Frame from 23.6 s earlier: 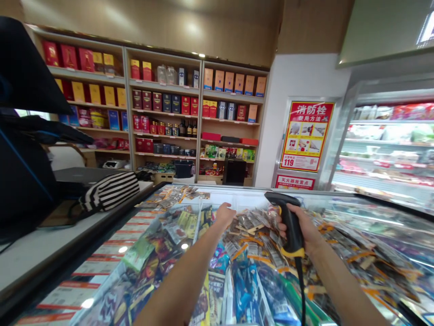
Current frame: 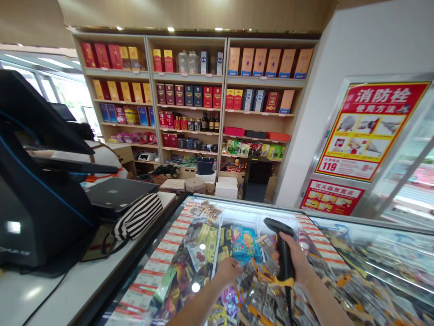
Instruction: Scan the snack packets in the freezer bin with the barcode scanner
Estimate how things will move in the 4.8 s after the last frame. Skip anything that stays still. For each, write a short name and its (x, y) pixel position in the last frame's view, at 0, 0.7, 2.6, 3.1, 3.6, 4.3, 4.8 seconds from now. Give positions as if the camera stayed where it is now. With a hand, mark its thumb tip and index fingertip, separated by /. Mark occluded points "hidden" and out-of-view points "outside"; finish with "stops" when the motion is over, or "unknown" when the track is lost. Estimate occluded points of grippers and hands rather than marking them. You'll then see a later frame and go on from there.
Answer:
black and yellow barcode scanner: (283, 251) (275, 240) outside outside outside outside outside
bunch of clear snack packets: (203, 212) (203, 210) outside stops
clear snack packet with orange edge: hidden hidden hidden hidden hidden (179, 319) (195, 313)
left hand: (238, 255)/(237, 253) (217, 212)/(211, 204) unknown
right hand: (278, 233)/(276, 240) (271, 230)/(266, 239) outside outside outside outside outside

